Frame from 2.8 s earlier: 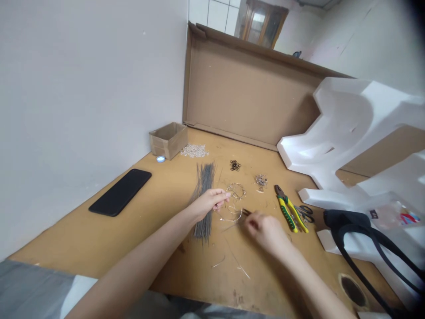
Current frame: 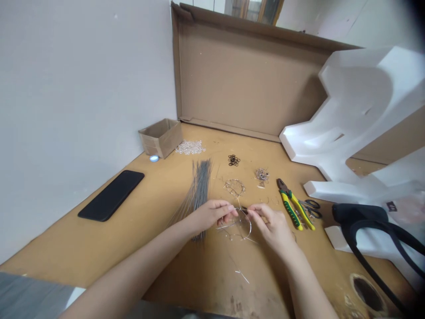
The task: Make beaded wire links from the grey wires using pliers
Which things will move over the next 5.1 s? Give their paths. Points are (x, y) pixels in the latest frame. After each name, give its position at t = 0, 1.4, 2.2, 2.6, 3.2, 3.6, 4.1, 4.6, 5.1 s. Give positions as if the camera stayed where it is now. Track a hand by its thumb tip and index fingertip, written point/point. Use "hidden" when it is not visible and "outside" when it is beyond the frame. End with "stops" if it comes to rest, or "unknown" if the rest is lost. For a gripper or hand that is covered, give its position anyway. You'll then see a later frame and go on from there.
beaded wire loop with silver tubes: (238, 225) (231, 237) (233, 232) (233, 232) (229, 225) (229, 227) (232, 222) (232, 221) (233, 219)
left hand: (235, 208)/(237, 218) (236, 219)/(233, 230) (236, 221)/(234, 224) (237, 222)/(235, 224) (233, 204)/(230, 207) (235, 210)/(233, 214) (232, 205)/(228, 208) (228, 196)/(225, 200) (227, 198)/(225, 202)
right hand: (252, 213)/(249, 214) (249, 223)/(243, 228) (248, 220)/(247, 219) (251, 218)/(250, 212) (236, 220)/(228, 216) (238, 219)/(236, 220) (248, 212)/(244, 209) (247, 217)/(248, 205) (245, 214)/(247, 201)

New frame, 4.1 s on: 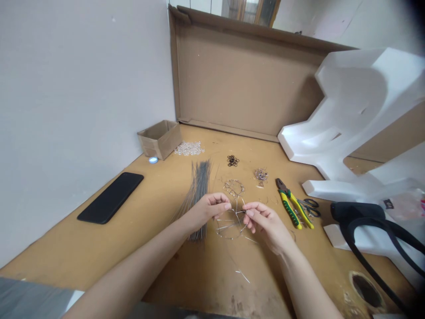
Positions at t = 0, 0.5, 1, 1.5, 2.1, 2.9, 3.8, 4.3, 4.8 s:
left hand: (231, 205)/(228, 209) (228, 196)/(224, 201) (227, 198)/(224, 203) (230, 204)/(228, 208) (233, 211)/(230, 214) (235, 209)/(230, 212) (235, 210)/(230, 212) (230, 208)/(228, 211) (229, 205)/(225, 210)
right hand: (247, 212)/(243, 209) (246, 217)/(247, 205) (244, 214)/(246, 201) (244, 214)/(246, 201) (250, 212)/(245, 212) (245, 224)/(244, 215) (245, 220)/(243, 222) (246, 223)/(243, 214) (247, 212)/(252, 198)

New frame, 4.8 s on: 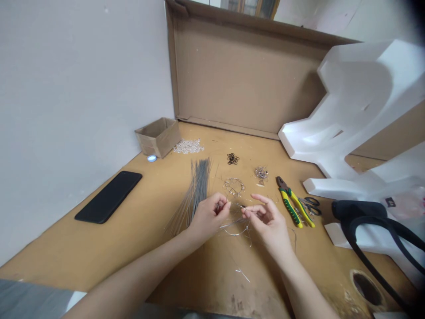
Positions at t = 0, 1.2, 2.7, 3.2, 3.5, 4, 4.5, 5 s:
beaded wire loop with silver tubes: (236, 222) (242, 224) (237, 222) (233, 213) (233, 215) (232, 217) (233, 216) (237, 225)
left hand: (229, 204)/(225, 209) (232, 209)/(228, 214) (233, 203)/(235, 209) (227, 195)/(230, 201) (227, 195)/(231, 201) (229, 199)/(233, 206) (228, 197)/(233, 206) (235, 206)/(238, 215)
right hand: (248, 211)/(252, 197) (250, 208)/(257, 199) (253, 204)/(244, 201) (251, 210)/(243, 203) (249, 211)/(242, 205) (247, 211)/(243, 212) (248, 210)/(244, 212) (244, 211)/(241, 212)

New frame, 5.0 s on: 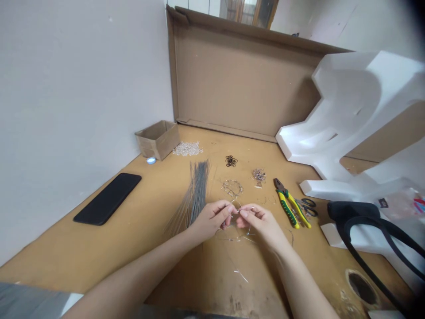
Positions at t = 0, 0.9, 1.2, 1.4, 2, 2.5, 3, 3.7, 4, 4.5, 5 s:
left hand: (233, 207)/(236, 215) (232, 207)/(232, 203) (231, 208)/(232, 201) (232, 217)/(233, 207) (231, 216)/(232, 220) (230, 216)/(232, 220) (230, 213)/(230, 221) (229, 213)/(229, 222) (230, 216)/(228, 222) (235, 213)/(234, 218) (235, 210)/(233, 214)
right hand: (241, 212)/(239, 212) (248, 208)/(247, 214) (247, 209)/(246, 215) (245, 209)/(245, 215) (245, 211)/(245, 217) (245, 212)/(246, 218) (245, 212)/(246, 218) (245, 213)/(245, 218) (243, 215)/(244, 220) (244, 210)/(239, 218) (246, 210)/(240, 214)

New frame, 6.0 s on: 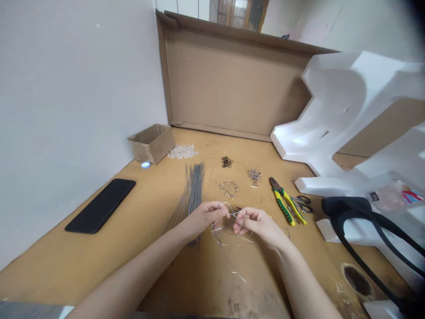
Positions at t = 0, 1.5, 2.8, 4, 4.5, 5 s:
beaded wire loop with silver tubes: (229, 224) (224, 220) (217, 219) (222, 231) stops
small yellow-handled needle-nose pliers: (238, 209) (238, 209) (238, 209) (238, 209) (252, 217) (246, 215)
left hand: (228, 210)/(228, 219) (217, 196)/(218, 203) (211, 194)/(211, 200) (231, 211)/(225, 200) (227, 209)/(228, 210) (224, 206)/(229, 207)
right hand: (238, 220)/(238, 223) (255, 229)/(254, 234) (234, 213)/(232, 216) (227, 209)/(229, 209) (263, 228)/(253, 210) (246, 218)/(244, 222)

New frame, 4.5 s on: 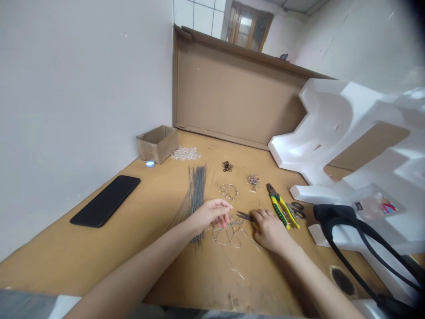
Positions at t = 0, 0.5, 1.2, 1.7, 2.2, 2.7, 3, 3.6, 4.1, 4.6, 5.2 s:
small yellow-handled needle-nose pliers: (252, 219) (249, 215) (248, 217) (243, 212) (229, 202) (250, 213) (247, 215) stops
left hand: (232, 209)/(231, 210) (230, 206)/(233, 207) (229, 209)/(233, 209) (226, 207)/(229, 207) (219, 200)/(222, 199) (229, 203)/(237, 210) (230, 205)/(237, 211) (230, 206)/(238, 209) (230, 206)/(239, 207) (230, 206)/(239, 206) (229, 205)/(236, 209)
right hand: (261, 230)/(252, 213) (248, 219)/(245, 223) (246, 220)/(246, 226) (249, 218)/(248, 214) (238, 210)/(232, 200) (249, 217)/(243, 212) (245, 219)/(239, 211) stops

